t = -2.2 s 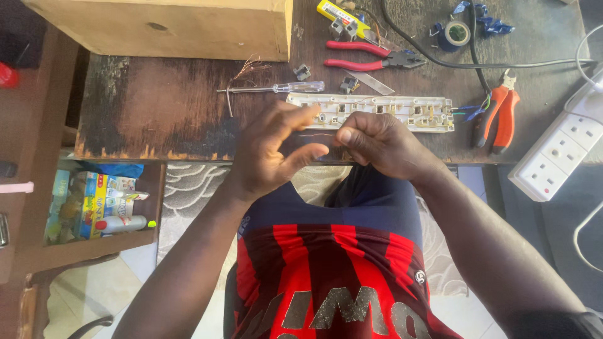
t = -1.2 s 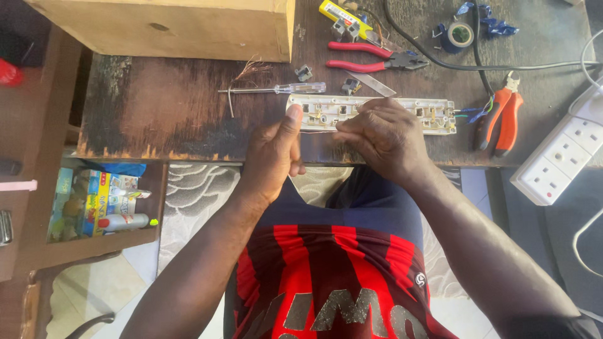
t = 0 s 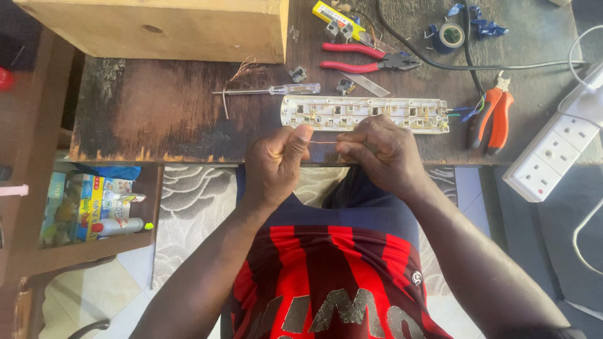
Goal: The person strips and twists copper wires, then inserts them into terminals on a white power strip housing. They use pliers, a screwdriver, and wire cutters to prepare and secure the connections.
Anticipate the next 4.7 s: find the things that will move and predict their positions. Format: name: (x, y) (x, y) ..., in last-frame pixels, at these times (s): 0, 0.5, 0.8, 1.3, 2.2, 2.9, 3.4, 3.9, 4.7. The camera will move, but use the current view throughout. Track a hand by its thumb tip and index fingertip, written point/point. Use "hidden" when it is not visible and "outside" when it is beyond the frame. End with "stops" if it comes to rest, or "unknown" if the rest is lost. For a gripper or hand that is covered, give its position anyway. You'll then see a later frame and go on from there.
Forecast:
thin copper wire strand: (324, 142) (336, 156) (334, 159) (325, 147) (342, 141) (365, 148) (377, 147) (379, 151) (389, 138)
left hand: (306, 131)/(301, 158) (332, 170)/(327, 151) (332, 168)/(314, 164) (296, 129)/(306, 148) (332, 132)/(316, 154) (359, 157)/(355, 143) (368, 140)/(345, 162) (379, 168)/(371, 142) (379, 135)/(362, 147)
right hand: (340, 149)/(345, 144) (345, 159)/(342, 160) (346, 161)/(345, 164) (345, 154)/(347, 149) (360, 150)/(363, 149) (381, 149)/(373, 158) (390, 153)/(391, 156) (402, 156)/(401, 158) (403, 145)/(405, 148)

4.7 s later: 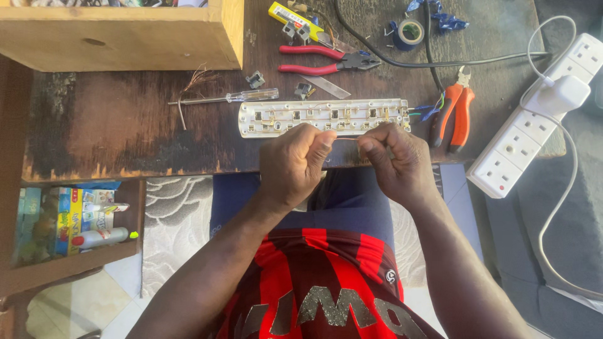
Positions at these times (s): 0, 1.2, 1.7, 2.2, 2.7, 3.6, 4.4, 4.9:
thin copper wire strand: (347, 137) (340, 154) (327, 146) (327, 157) (317, 155) (298, 157) (290, 150) (292, 151)
left hand: (333, 136)/(321, 148) (339, 154)/(314, 161) (303, 148)/(299, 134) (322, 164)/(313, 158) (310, 152)/(301, 169) (271, 105)/(268, 102) stops
right hand: (362, 143)/(367, 146) (348, 154)/(349, 158) (347, 149)/(350, 149) (337, 158)/(334, 164) (325, 162)/(329, 155) (316, 160)/(322, 157) (303, 154)/(308, 148) (305, 155)/(310, 150)

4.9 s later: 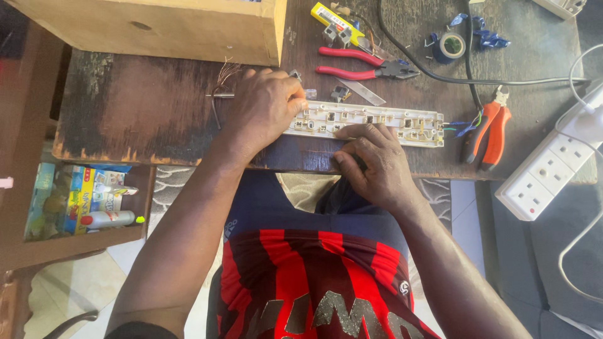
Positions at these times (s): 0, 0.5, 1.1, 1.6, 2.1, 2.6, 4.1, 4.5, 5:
thin copper wire strand: (324, 153) (324, 151) (355, 145) (365, 148) (350, 147) (365, 156) (336, 147) (336, 141) (334, 137)
left hand: (307, 103)/(298, 102) (299, 100)/(299, 103) (344, 153)/(343, 139) (359, 156)/(348, 150) (322, 128)/(323, 168) (361, 169)/(360, 154) (317, 151)/(314, 135) (324, 139)/(319, 133) (328, 138)/(321, 129)
right hand: (337, 158)/(343, 154) (336, 156)/(342, 152) (371, 152)/(373, 148) (380, 150)/(375, 154) (372, 149)/(376, 150) (375, 155)/(371, 162) (358, 155)/(362, 151) (351, 152)/(352, 146) (348, 149)/(347, 139)

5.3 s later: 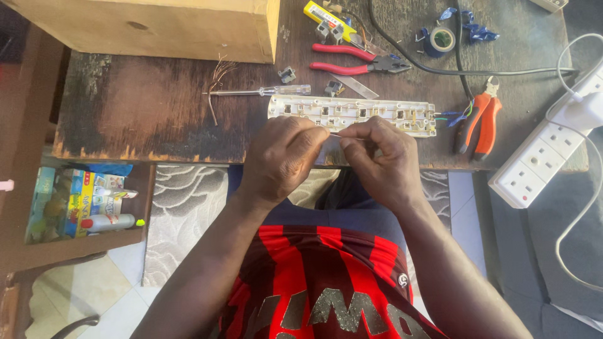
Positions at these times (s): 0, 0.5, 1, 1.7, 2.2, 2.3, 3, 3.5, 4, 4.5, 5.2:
thin copper wire strand: (334, 135) (332, 135) (321, 134) (335, 137) (326, 133) (332, 133) (337, 138) (352, 141) (364, 134) (379, 128) (397, 124)
left hand: (322, 141)/(325, 130) (325, 138)/(320, 135) (296, 120)/(304, 132) (331, 135)/(319, 135) (307, 118)/(309, 133) (317, 134)/(307, 123) (331, 129)/(317, 144) (352, 152)/(343, 135) (371, 125)/(346, 131) (387, 125)/(370, 106) (397, 112)/(376, 126)
right hand: (348, 143)/(346, 136) (344, 143)/(345, 137) (341, 142)/(343, 138) (342, 141)/(342, 140) (346, 138)/(348, 135) (347, 138)/(349, 136) (346, 146)/(348, 142) (353, 147)/(352, 145) (369, 142)/(371, 138) (386, 135)/(391, 129) (400, 134)/(411, 123)

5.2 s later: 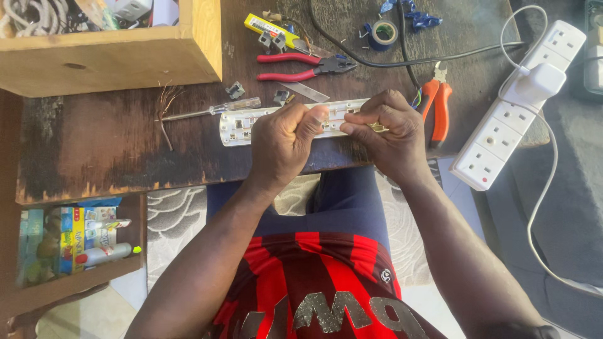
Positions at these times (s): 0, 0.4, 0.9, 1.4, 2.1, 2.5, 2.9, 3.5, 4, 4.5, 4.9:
thin copper wire strand: (334, 122) (344, 126) (329, 136) (323, 134) (324, 124) (317, 121) (313, 119) (317, 111) (308, 140) (334, 144) (327, 146)
left hand: (325, 112)/(314, 128) (326, 129)/(316, 108) (323, 143)/(319, 140) (319, 130)/(313, 128) (314, 135)/(307, 133) (312, 136)/(305, 132) (311, 133)/(303, 136) (309, 133)/(303, 136) (307, 144)/(303, 137) (321, 149)/(323, 138) (315, 148)/(315, 140)
right hand: (342, 130)/(349, 118) (356, 133)/(363, 124) (342, 149)/(342, 135) (335, 141)/(334, 131) (342, 118)/(346, 112) (328, 114)/(332, 108) (318, 116)/(325, 108) (330, 102)/(335, 97) (318, 86)/(324, 84) (350, 150)/(353, 145) (338, 155)/(340, 152)

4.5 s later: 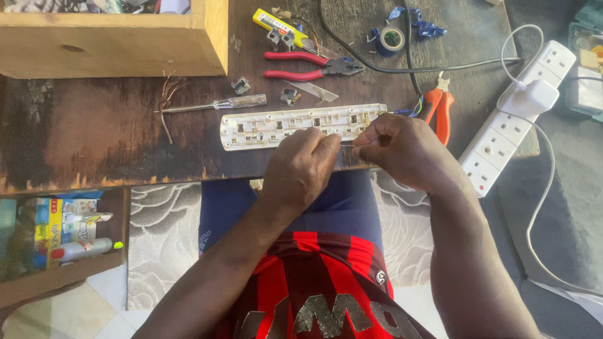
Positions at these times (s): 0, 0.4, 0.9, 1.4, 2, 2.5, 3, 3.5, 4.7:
thin copper wire strand: (347, 145) (340, 147) (320, 138) (319, 137) (306, 139) (300, 142) (307, 141) (308, 144) (323, 126)
left hand: (334, 150)/(338, 139) (329, 148)/(330, 140) (311, 130)/(312, 129) (303, 134)/(303, 127) (295, 132)/(292, 134) (292, 137)/(292, 141) (291, 142)/(303, 149) (293, 142)/(305, 148) (299, 136)/(299, 135)
right hand: (361, 152)/(363, 147) (350, 156)/(351, 154) (329, 147)/(332, 141) (335, 145)/(336, 141) (315, 151)/(318, 138) (307, 154)/(308, 141) (316, 149)/(314, 138) (322, 151)/(315, 140) (345, 122)/(346, 119)

